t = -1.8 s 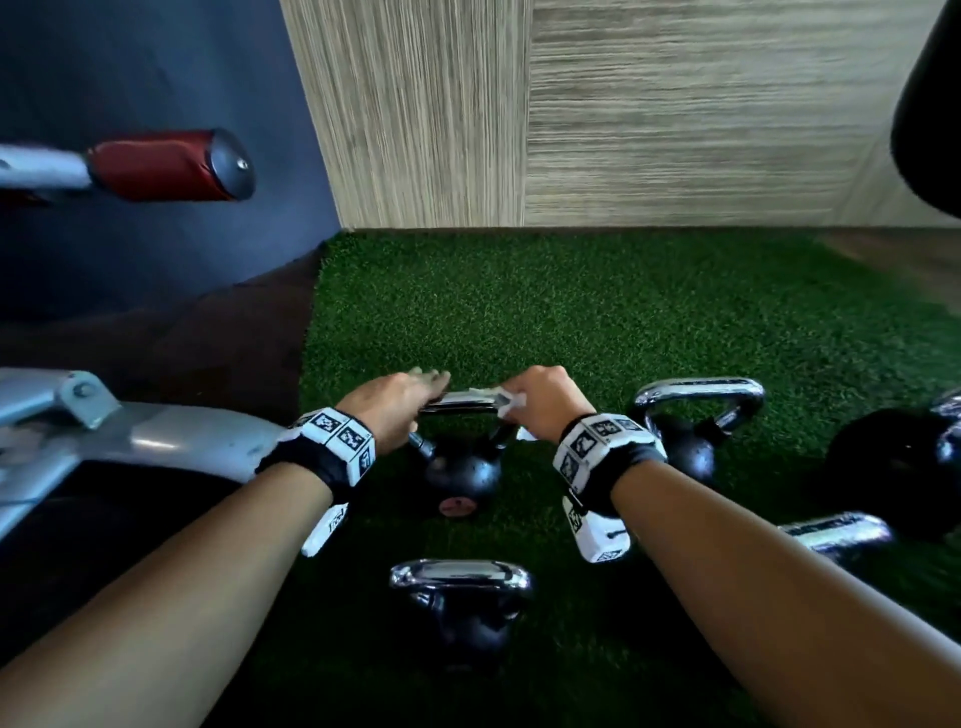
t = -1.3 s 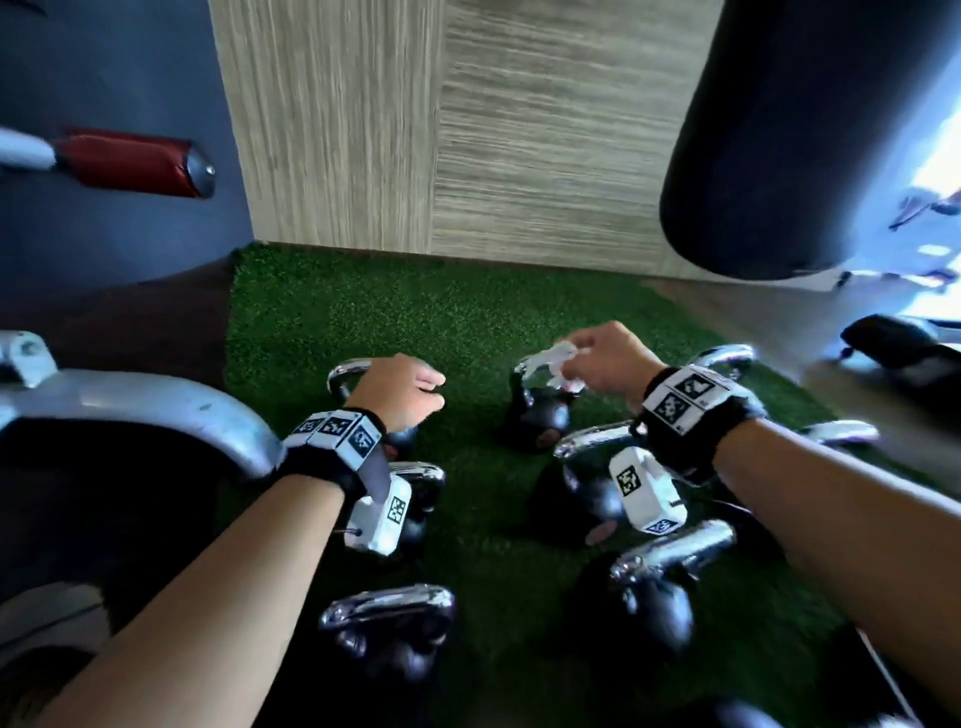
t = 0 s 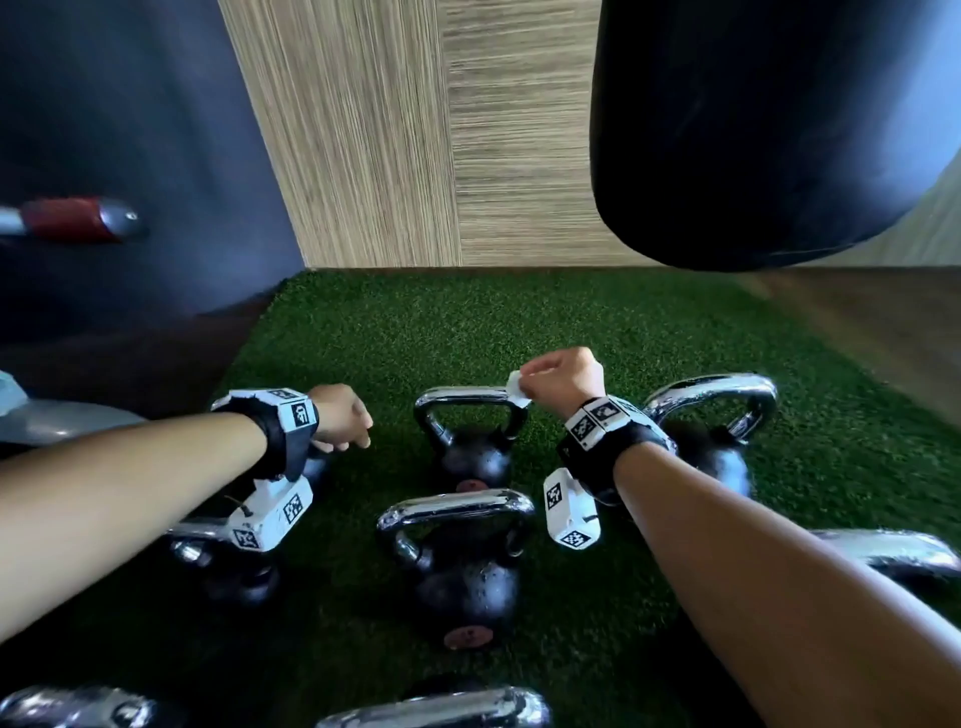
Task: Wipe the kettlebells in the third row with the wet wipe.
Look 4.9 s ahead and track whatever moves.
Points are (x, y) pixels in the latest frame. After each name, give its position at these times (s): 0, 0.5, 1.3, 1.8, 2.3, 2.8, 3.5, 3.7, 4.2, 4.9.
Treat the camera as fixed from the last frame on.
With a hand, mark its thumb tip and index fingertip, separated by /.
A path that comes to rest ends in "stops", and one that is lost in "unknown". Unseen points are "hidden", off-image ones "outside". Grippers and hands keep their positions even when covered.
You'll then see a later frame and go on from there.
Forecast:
white wet wipe: (518, 389) (506, 382) (506, 392) (516, 387) (535, 417) (537, 431) (459, 361) (446, 362) (452, 385) (410, 414)
left hand: (361, 434)/(366, 433) (430, 457)/(411, 430) (469, 453)/(464, 437) (473, 455)/(463, 432) (472, 456)/(463, 433) (437, 464)/(433, 472) (454, 351)/(466, 356) (444, 357)/(447, 354) (443, 388)/(448, 393) (413, 405)/(421, 406)
right hand: (526, 382)/(523, 380) (516, 374)/(509, 362) (516, 379)/(508, 377) (520, 381)/(513, 384) (533, 421)/(527, 418) (548, 428)/(540, 427) (463, 363)/(466, 348) (525, 368)/(519, 361) (484, 445)/(504, 438) (486, 444)/(510, 444)

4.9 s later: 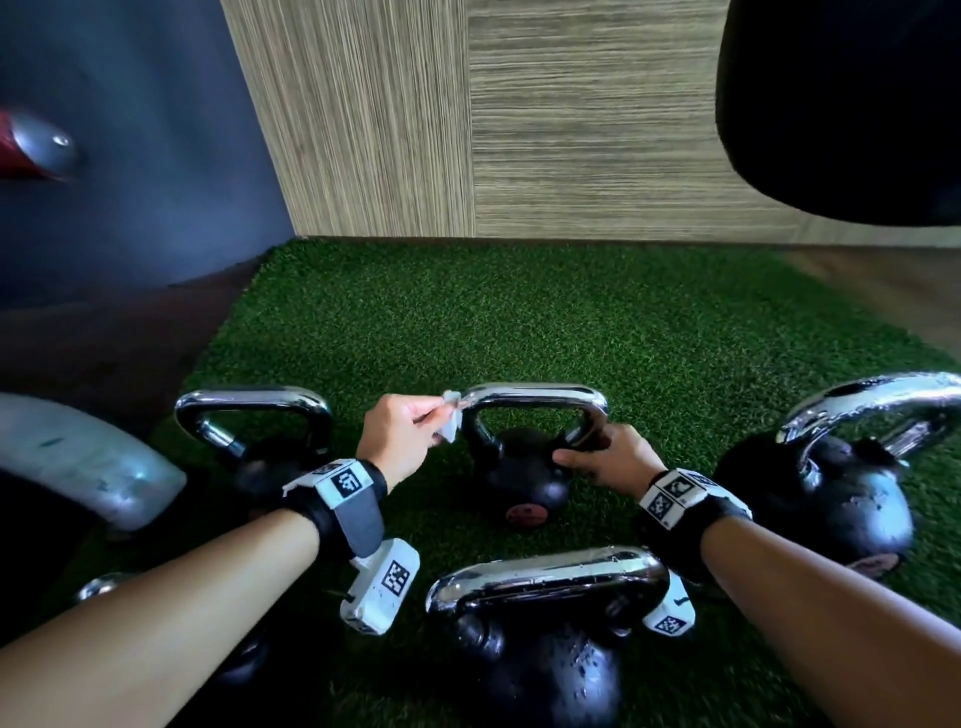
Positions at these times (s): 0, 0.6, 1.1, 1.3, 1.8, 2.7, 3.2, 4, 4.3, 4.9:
white wet wipe: (449, 417) (480, 458) (511, 416) (512, 414) (514, 378) (545, 454) (547, 486) (532, 367) (544, 367) (584, 424)
small black kettlebell with chrome handle: (526, 459) (530, 460) (531, 451) (535, 452) (538, 454) (538, 455) (548, 452) (535, 462) (535, 462) (537, 448)
left hand: (451, 405)/(465, 407) (480, 435)/(461, 469) (514, 399)/(503, 401) (512, 410)/(509, 411) (514, 380)/(515, 373) (544, 448)/(537, 436) (556, 492)/(554, 484) (522, 363)/(525, 367) (517, 374)/(540, 369) (584, 480)/(527, 421)
right hand: (549, 458)/(572, 456) (556, 469)/(568, 430) (595, 495)/(566, 497) (569, 451)/(561, 445) (542, 468)/(539, 452) (561, 466)/(563, 465) (557, 461)/(563, 466) (543, 379)/(537, 353) (563, 376)/(562, 357) (590, 431)/(593, 421)

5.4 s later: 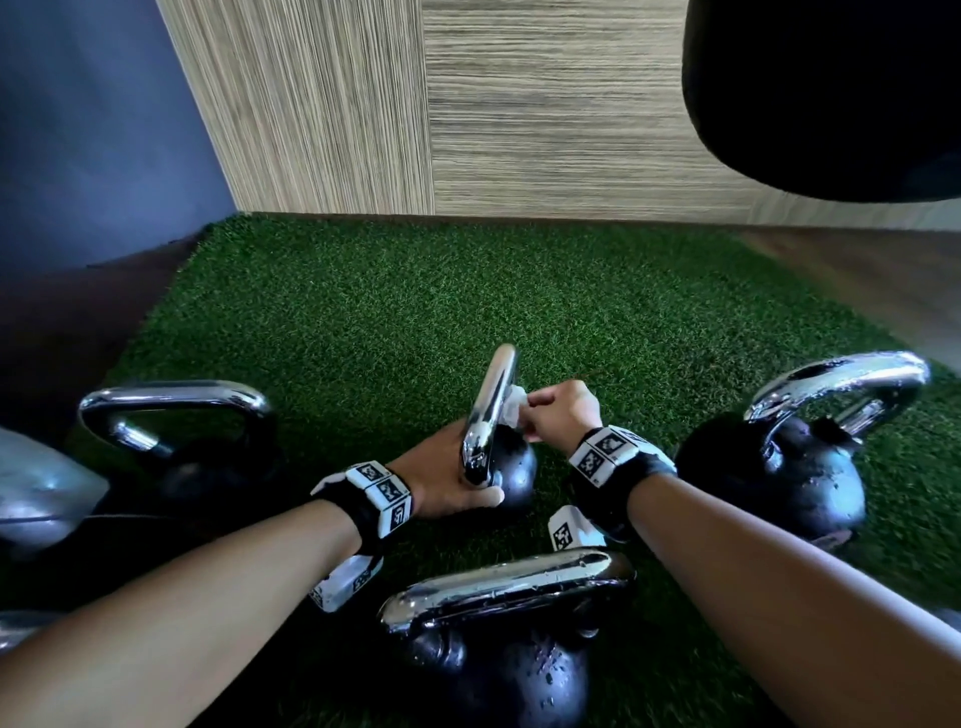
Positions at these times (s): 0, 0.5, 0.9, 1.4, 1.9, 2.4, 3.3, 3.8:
white wet wipe: (515, 407) (521, 375) (521, 359) (490, 384) (476, 442) (484, 454) (499, 401) (507, 376)
small black kettlebell with chrome handle: (497, 447) (499, 441) (496, 439) (492, 435) (483, 433) (491, 445) stops
left hand: (495, 498)/(501, 432) (519, 498)/(510, 441) (518, 492)/(506, 439) (507, 465)/(502, 435) (506, 473)/(487, 452) (502, 495)/(500, 448) (501, 506)/(487, 434) (497, 502)/(493, 440)
right hand: (520, 414)/(516, 415) (521, 372)/(513, 373) (523, 352)/(519, 342) (502, 383)/(502, 377) (486, 438)/(481, 428) (488, 446)/(469, 440) (503, 395)/(502, 389) (501, 385)/(505, 392)

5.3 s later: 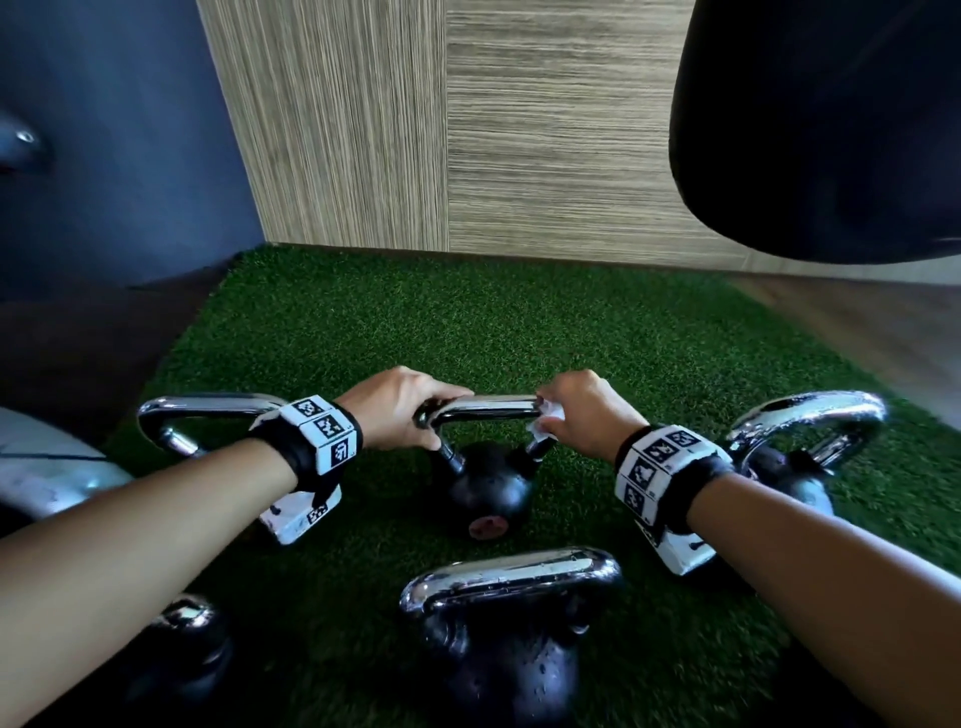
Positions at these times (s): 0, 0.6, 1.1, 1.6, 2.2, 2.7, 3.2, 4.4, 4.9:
white wet wipe: (547, 419) (578, 446) (526, 566) (573, 579) (625, 580) (612, 618) (595, 617) hidden (442, 580)
medium black kettlebell with chrome handle: (506, 642) (506, 642) (498, 655) (502, 664) (506, 660) (504, 658) (538, 725) (510, 657) (509, 651)
left hand: (440, 440)/(472, 384) (385, 545)/(414, 517) (489, 719)/(473, 624) (496, 725)/(488, 608) (500, 717)/(481, 615) (493, 705)/(447, 663) (508, 619)/(518, 630) unknown
right hand: (536, 420)/(540, 408) (580, 460)/(568, 439) (543, 552)/(519, 558) (596, 545)/(567, 534) (641, 595)/(633, 577) (614, 648)/(619, 627) (599, 632)/(584, 591) (568, 694)/(571, 604) (550, 655)/(558, 588)

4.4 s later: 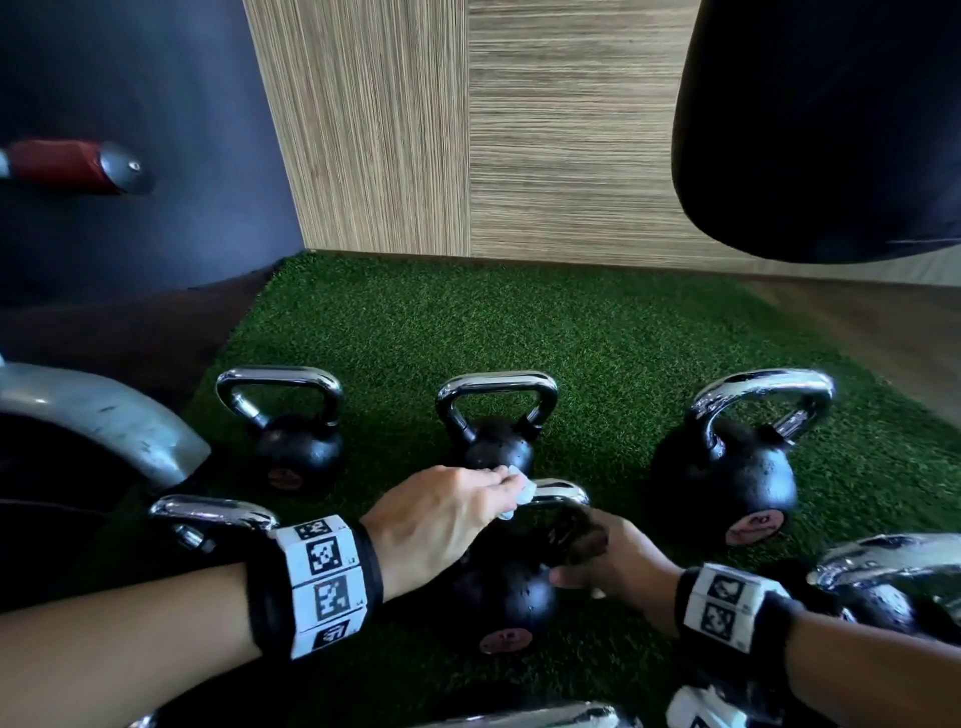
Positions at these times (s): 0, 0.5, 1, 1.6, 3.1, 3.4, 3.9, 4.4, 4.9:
white wet wipe: hidden (449, 488) (402, 530) (426, 565) (479, 472) (478, 475) (484, 538) (485, 601) (461, 520)
medium black kettlebell with chrome handle: (505, 573) (505, 570) (502, 570) (502, 570) (503, 557) (502, 555) (503, 560) (505, 548) (501, 557)
right hand: (546, 592)/(555, 534) (534, 567)/(545, 523) (537, 571)/(544, 524) (535, 575)/(537, 535) (505, 555)/(498, 523) (495, 550)/(495, 517) (505, 561)/(505, 520) (504, 558)/(503, 519) (517, 499)/(517, 466)

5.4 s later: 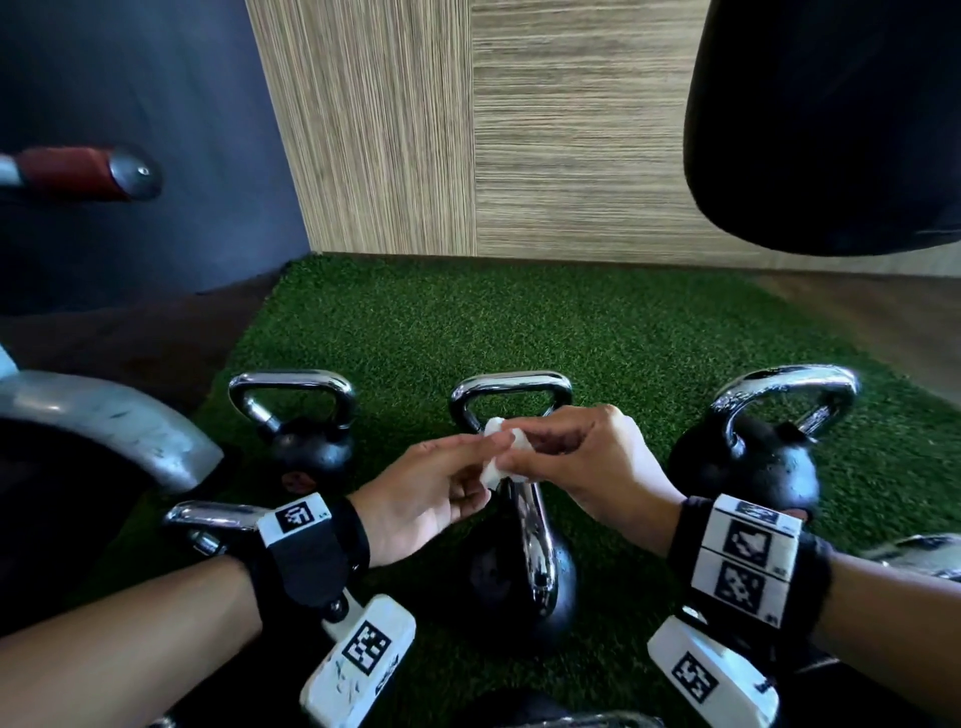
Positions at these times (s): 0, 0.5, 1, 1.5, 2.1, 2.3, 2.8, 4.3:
white wet wipe: (503, 453) (576, 460) (550, 495) (550, 465) (545, 437) (521, 456) (515, 477) (522, 477)
medium black kettlebell with chrome handle: (524, 564) (528, 561) (524, 549) (521, 542) (519, 528) stops
left hand: (503, 436)/(512, 451) (532, 657)/(504, 498) (541, 606)/(537, 496) (529, 603)/(530, 521) (519, 572)/(499, 542) (524, 564)/(518, 509) (520, 543)/(530, 501) (512, 558)/(514, 527)
right hand: (499, 462)/(501, 426) (573, 461)/(575, 454) (541, 493)/(544, 481) (539, 463)/(544, 453) (546, 435)/(541, 419) (524, 461)/(518, 444) (508, 479)/(514, 465) (513, 479)/(510, 472)

